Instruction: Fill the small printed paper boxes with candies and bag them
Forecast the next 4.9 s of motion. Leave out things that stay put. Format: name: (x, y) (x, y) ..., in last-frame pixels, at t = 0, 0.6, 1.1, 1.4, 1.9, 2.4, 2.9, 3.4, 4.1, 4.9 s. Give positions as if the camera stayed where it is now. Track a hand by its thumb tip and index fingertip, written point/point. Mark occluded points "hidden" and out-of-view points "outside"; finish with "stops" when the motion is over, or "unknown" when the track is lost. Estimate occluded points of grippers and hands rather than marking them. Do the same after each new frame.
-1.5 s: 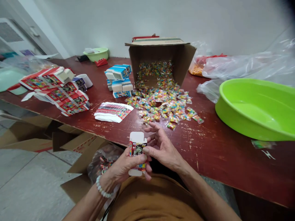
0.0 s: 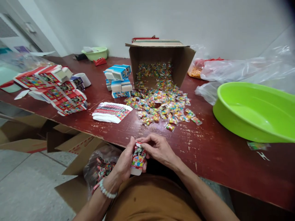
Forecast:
small red printed paper box: (138, 157) (143, 159) (132, 179) (125, 169) (134, 161) (137, 162) (135, 160) (136, 163) (132, 162) (124, 163)
clear packet of colorful candies: (170, 127) (170, 127) (169, 129) (143, 152) (135, 153) hidden hidden hidden hidden hidden
left hand: (136, 137)/(148, 141) (142, 138)/(149, 140) (130, 176)/(129, 170) (128, 174)/(133, 167) (137, 167)/(140, 154) (138, 153)/(147, 157) (135, 145)/(141, 145) (133, 142)/(143, 141) (133, 143)/(141, 144) (123, 149)/(130, 144)
right hand: (141, 144)/(141, 146) (143, 147)/(140, 145) (168, 131)/(167, 128) (146, 151)/(144, 149) (142, 151)/(139, 135) (137, 158)/(136, 145) (140, 149)/(142, 138) (139, 154)/(138, 155) (135, 153)/(133, 148) (133, 161)/(130, 149)

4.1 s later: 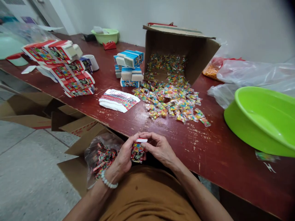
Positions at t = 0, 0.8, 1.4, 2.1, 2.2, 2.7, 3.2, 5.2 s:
small red printed paper box: (138, 152) (129, 152) hidden hidden hidden hidden hidden hidden
small red printed paper box: (130, 103) (130, 103) (130, 103) (128, 102) (127, 102) (142, 141) (147, 150) (145, 150)
left hand: (140, 134)/(147, 136) (129, 138)/(136, 134) (125, 108)/(120, 98) (129, 106)/(123, 101) (129, 106)/(124, 100) (143, 150)/(151, 145) (153, 159)/(159, 151) (145, 131)/(156, 136)
right hand: (142, 144)/(140, 138) (139, 152)/(137, 139) (148, 140)/(146, 137) (148, 140)/(145, 137) (148, 140)/(145, 137) (150, 130)/(149, 125) (150, 144)/(149, 125) unknown

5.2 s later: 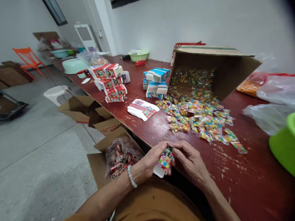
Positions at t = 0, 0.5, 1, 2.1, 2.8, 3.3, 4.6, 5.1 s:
small red printed paper box: (165, 160) (166, 156) (166, 159) (165, 165) (155, 152) (166, 154) (159, 156) (157, 159)
clear packet of colorful candies: hidden hidden hidden hidden (188, 123) (169, 147) hidden hidden
clear packet of colorful candies: hidden hidden hidden (172, 125) (175, 132) stops
left hand: (167, 141)/(176, 148) (166, 140)/(176, 145) (168, 143)/(173, 144) (168, 157)/(169, 153) (162, 152)/(161, 146) (172, 157)/(174, 148) (162, 141)/(168, 142) (158, 137)/(169, 140)

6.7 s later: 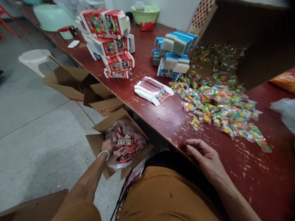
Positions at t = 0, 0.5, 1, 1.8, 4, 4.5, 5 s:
clear plastic bag of candy boxes: (126, 144) (122, 141) (118, 139) (122, 143) hidden hidden hidden

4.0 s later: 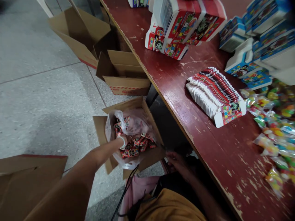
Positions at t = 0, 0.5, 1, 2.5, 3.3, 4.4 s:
small red printed paper box: (231, 112) (231, 112) (231, 112) outside outside outside
right hand: (166, 156)/(166, 155) (166, 158)/(164, 157) (170, 165)/(165, 161) unknown

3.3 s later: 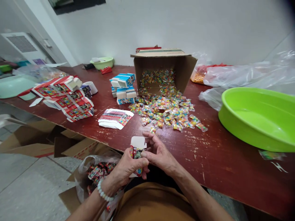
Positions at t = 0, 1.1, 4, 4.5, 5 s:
small red printed paper box: (138, 156) (147, 153) hidden outside (109, 181)
left hand: (151, 159)/(148, 162) (146, 147)/(142, 139) unknown
right hand: (141, 153)/(141, 138) (149, 140)/(148, 139) unknown

